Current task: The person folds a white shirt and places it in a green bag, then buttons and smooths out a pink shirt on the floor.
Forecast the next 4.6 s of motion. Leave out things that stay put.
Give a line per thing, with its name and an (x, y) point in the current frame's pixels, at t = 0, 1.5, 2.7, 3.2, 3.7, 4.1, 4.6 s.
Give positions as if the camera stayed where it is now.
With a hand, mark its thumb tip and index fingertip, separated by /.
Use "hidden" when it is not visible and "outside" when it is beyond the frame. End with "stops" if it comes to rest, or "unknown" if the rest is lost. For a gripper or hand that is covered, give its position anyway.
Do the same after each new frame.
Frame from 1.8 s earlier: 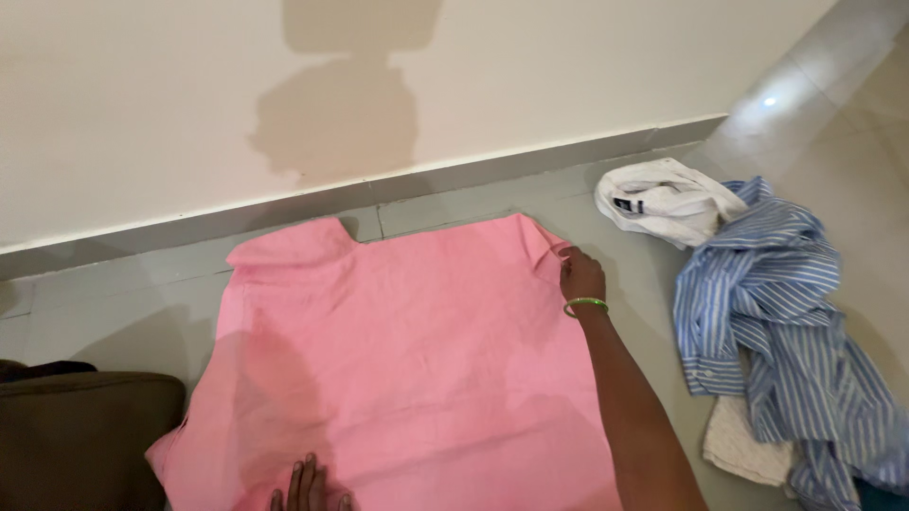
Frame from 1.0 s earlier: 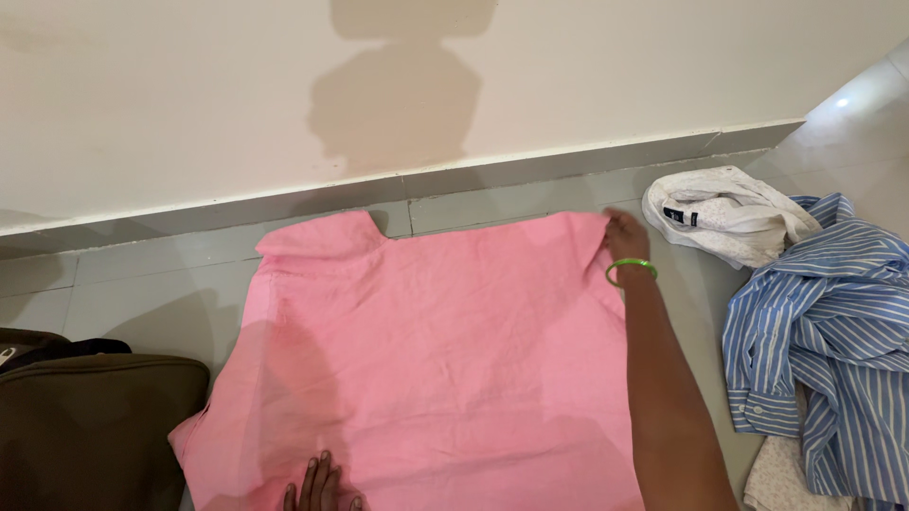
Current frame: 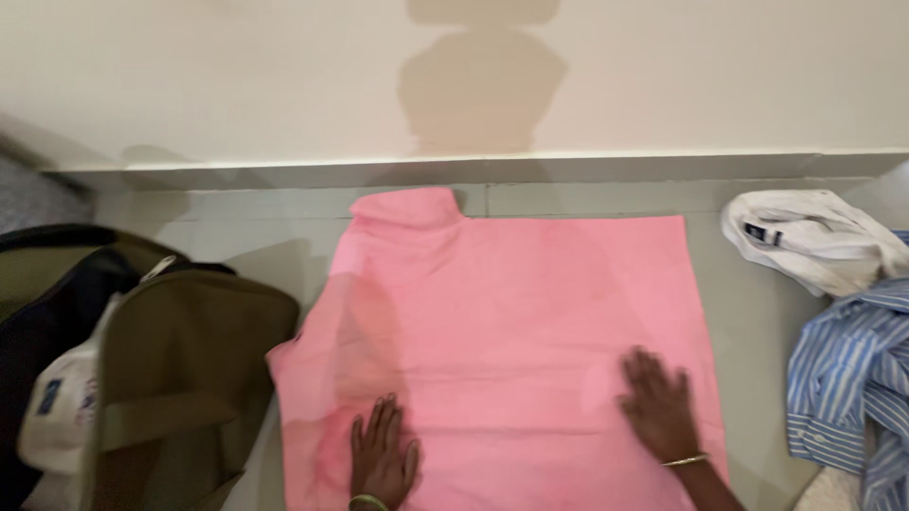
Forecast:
left hand: (416, 444)/(396, 409) outside outside/(338, 474) outside/(279, 492) outside outside outside
right hand: (620, 399)/(629, 357) outside outside/(676, 464) outside/(694, 485) outside outside outside

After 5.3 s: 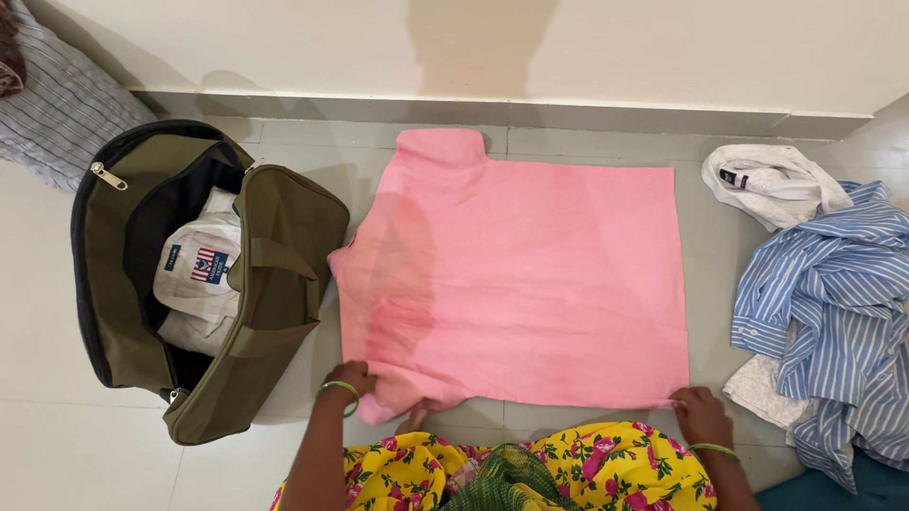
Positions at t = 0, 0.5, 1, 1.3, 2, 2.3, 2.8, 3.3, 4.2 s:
pink polo shirt: (511, 281) (516, 257) (515, 247) (517, 250) (514, 262) stops
left hand: (376, 380)/(367, 377) (377, 289)/(372, 299) (370, 309)/(353, 291) (366, 313)/(351, 303) (357, 321)/(351, 321) (365, 314)/(352, 303) (380, 296)/(373, 293) (377, 295)/(364, 278) (367, 313)/(356, 304)
right hand: (673, 402)/(670, 394) (673, 323)/(675, 317) (670, 334)/(695, 319) (670, 341)/(688, 341) (682, 340)/(695, 339) (674, 331)/(692, 335) (690, 317)/(697, 318) (689, 320)/(703, 315) (473, 345)/(455, 331)

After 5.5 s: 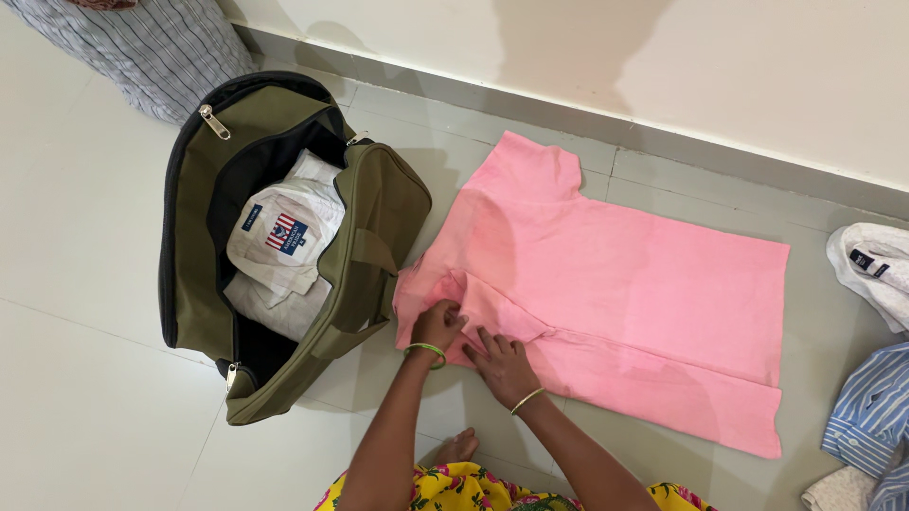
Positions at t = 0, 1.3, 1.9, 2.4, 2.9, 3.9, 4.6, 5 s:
pink polo shirt: (596, 307) (596, 306) (583, 309) (581, 307) (581, 308) (568, 344) stops
left hand: (466, 318)/(456, 311) (444, 334)/(425, 312) (436, 331)/(420, 316) (433, 324)/(410, 303) (491, 344)/(500, 307) (476, 384)/(482, 335) (513, 342)/(512, 302) (455, 279)/(445, 248)
right hand: (479, 367)/(467, 343) (515, 365)/(506, 354) (552, 393)/(547, 367) (575, 409)/(576, 369) (644, 394)/(666, 356) (653, 467)/(681, 408) (580, 354)/(588, 321) (684, 342)/(718, 324)

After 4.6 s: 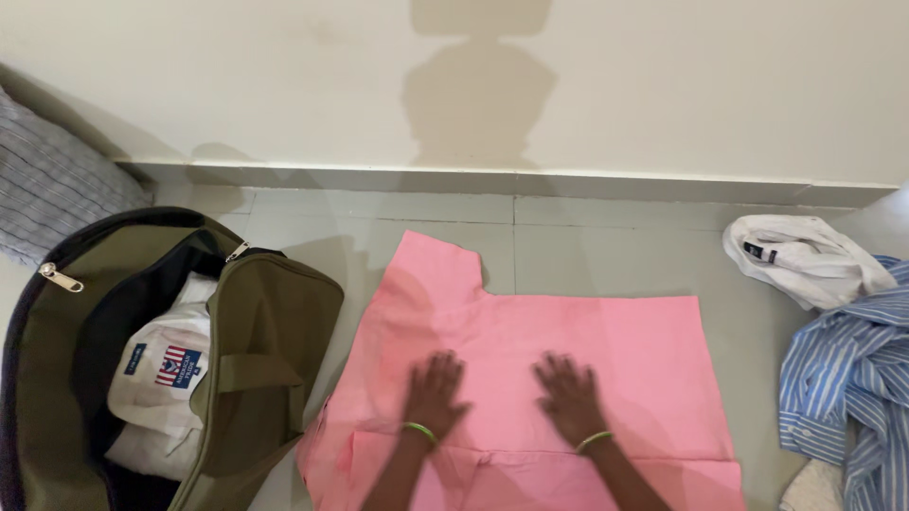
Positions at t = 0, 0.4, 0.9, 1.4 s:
left hand: (469, 406)/(458, 362) (396, 354)/(378, 325) (440, 353)/(440, 323) (500, 363)/(489, 325)
right hand: (538, 400)/(537, 364) (636, 360)/(663, 334) (567, 350)/(573, 317) (553, 373)/(561, 339)

